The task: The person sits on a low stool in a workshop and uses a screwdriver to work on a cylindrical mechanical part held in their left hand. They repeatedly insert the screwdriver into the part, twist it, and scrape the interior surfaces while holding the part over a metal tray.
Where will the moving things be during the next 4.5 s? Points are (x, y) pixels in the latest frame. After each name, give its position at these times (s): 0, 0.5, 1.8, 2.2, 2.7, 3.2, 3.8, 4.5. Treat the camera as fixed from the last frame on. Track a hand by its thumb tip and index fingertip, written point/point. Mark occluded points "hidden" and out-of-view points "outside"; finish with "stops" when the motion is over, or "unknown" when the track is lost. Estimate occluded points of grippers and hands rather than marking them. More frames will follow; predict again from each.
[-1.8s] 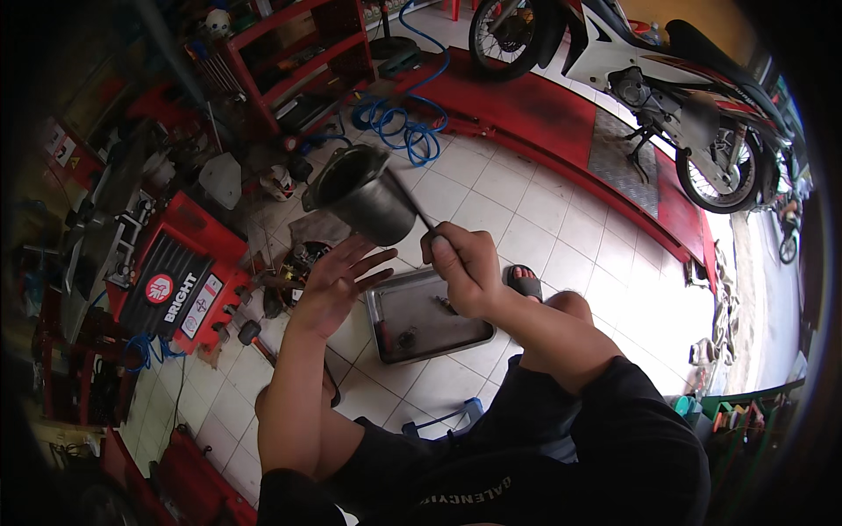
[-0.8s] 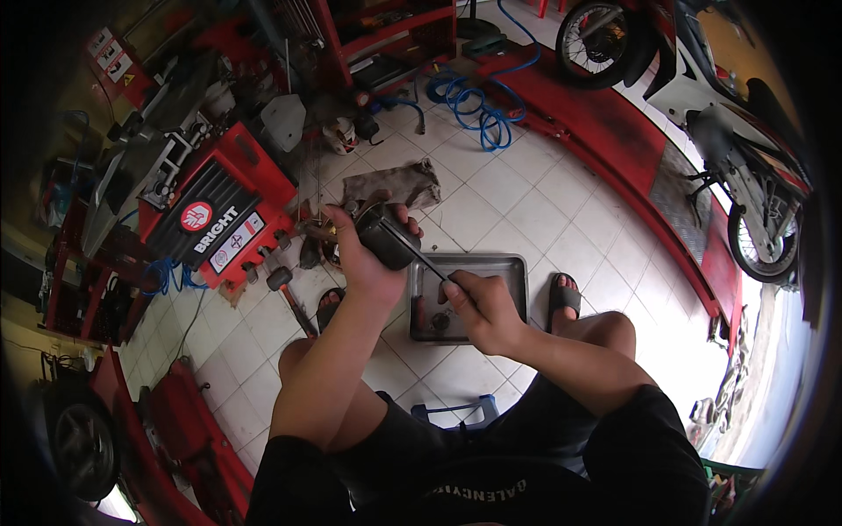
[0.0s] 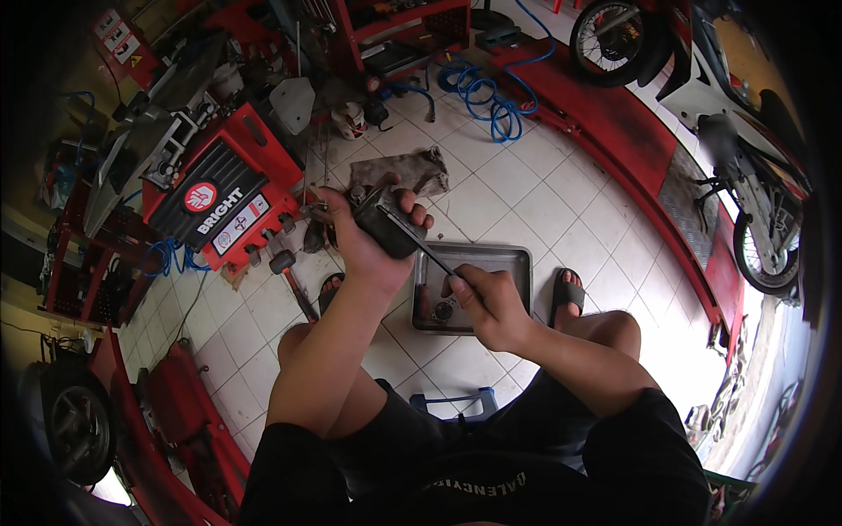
dark cylindrical metal housing: (389, 221) (388, 221) (409, 231) (415, 231) (410, 229) (391, 215) (456, 243) (461, 248)
long dark flat screwdriver: (449, 272) (446, 271) (446, 281) (446, 278) (447, 275) (512, 246) (585, 233) (570, 220)
left hand: (308, 190)/(395, 181) (309, 192)/(397, 182) (337, 196)/(422, 183) (341, 194)/(426, 184) (335, 196)/(421, 183) (384, 212)/(405, 180) (477, 245)/(475, 228) (482, 247)/(479, 232)
right hand: (456, 282)/(456, 296) (454, 282)/(456, 291) (458, 278)/(442, 303) (454, 280)/(439, 301) (450, 284)/(445, 296) (525, 243)/(489, 215) (590, 232)/(552, 233) (558, 224)/(532, 233)

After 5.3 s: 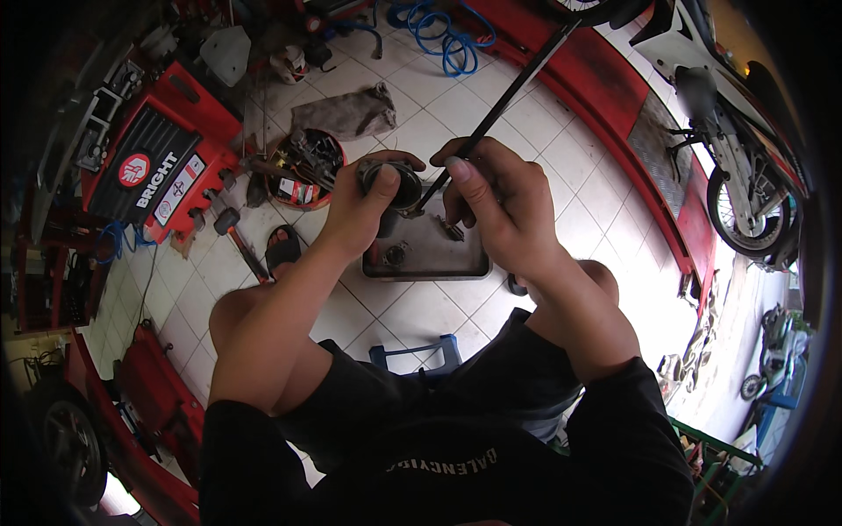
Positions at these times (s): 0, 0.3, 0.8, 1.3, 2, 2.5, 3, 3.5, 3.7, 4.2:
dark cylindrical metal housing: (392, 187) (394, 184) (399, 180) (395, 178) (394, 178) (399, 190) (406, 202) (415, 204) (419, 205) (419, 211)
long dark flat screwdriver: (487, 124) (535, 130) (537, 139) (531, 145) (535, 149) (523, 140) (529, 158) (530, 164) (531, 167) (517, 123)
left hand: (394, 168)/(416, 169) (401, 170)/(420, 168) (415, 169)/(424, 163) (414, 164)/(420, 163) (417, 167)/(420, 159) (424, 186)/(423, 168) (429, 223)/(425, 168) (451, 245)/(432, 181) (454, 251)/(432, 170) (448, 248)/(438, 190)
right hand: (453, 167)/(441, 166) (481, 163)/(469, 156) (469, 172)/(465, 167) (477, 166)/(465, 161) (477, 173)/(468, 167) (455, 180)/(467, 178) (470, 165)/(451, 157) (460, 176)/(453, 161) (451, 180)/(452, 168) (437, 184)/(443, 151)

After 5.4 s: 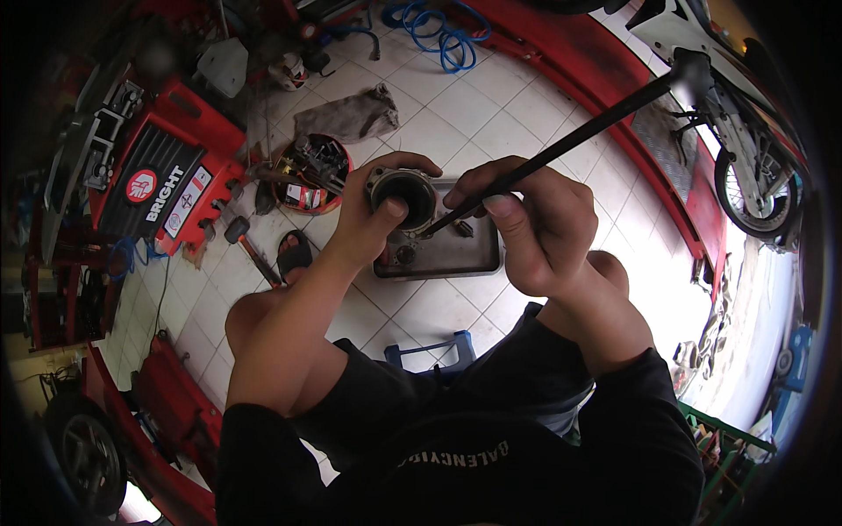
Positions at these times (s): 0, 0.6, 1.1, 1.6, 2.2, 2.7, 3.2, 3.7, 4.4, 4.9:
dark cylindrical metal housing: (403, 200) (399, 198) (398, 196) (399, 197) (403, 200) (400, 199) (399, 200) (406, 203) (366, 179) (353, 175)
long dark flat screwdriver: (542, 159) (540, 149) (543, 154) (531, 149) (516, 154) (517, 139) (485, 124) (531, 134) (471, 160) (487, 184)
left hand: (402, 211)/(430, 171) (398, 205)/(424, 169) (399, 199)/(424, 169) (401, 202)/(424, 168) (409, 207)/(428, 169) (400, 203)/(421, 163) (407, 204)/(423, 164) (405, 202)/(433, 171) (303, 126)/(384, 137) (287, 131)/(365, 135)
right hand: (486, 195)/(470, 183) (479, 192)/(471, 178) (479, 192)/(471, 177) (456, 207)/(464, 192) (437, 229)/(458, 187) (460, 212)/(444, 171) (437, 219)/(440, 192) (457, 212)/(457, 182) (464, 200)/(450, 106) (461, 192)/(434, 177)

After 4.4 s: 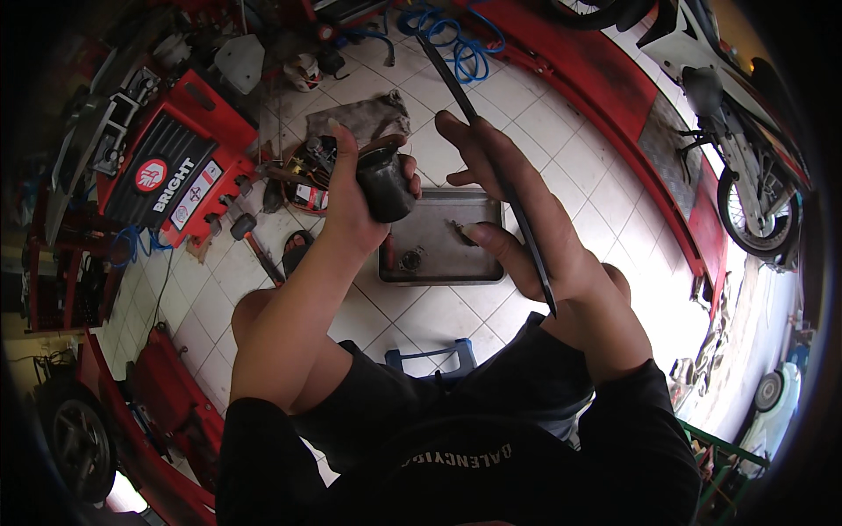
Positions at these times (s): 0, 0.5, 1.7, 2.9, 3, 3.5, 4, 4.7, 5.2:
dark cylindrical metal housing: (384, 181) (371, 178) (334, 160) (352, 169) (346, 171) (341, 171) (373, 163) (384, 160) (385, 169)
long dark flat screwdriver: (495, 168) (506, 192) (417, 189) (407, 246) (410, 239) (406, 260) (430, 221) (429, 210) (428, 221)
left hand: (326, 126)/(403, 142) (308, 130)/(385, 139) (265, 131)/(336, 123) (291, 128)/(357, 129) (290, 132)/(351, 136) (291, 135)/(354, 140) (287, 144)/(327, 145) (322, 118)/(387, 135) (323, 123)/(387, 142)
right hand: (485, 206)/(480, 117) (483, 198)/(456, 183) (421, 237)/(404, 220) (402, 271)/(395, 262) (399, 272)/(394, 254) (392, 262)/(385, 259) (412, 244)/(399, 240) (425, 229)/(417, 231) (428, 240)/(418, 227)

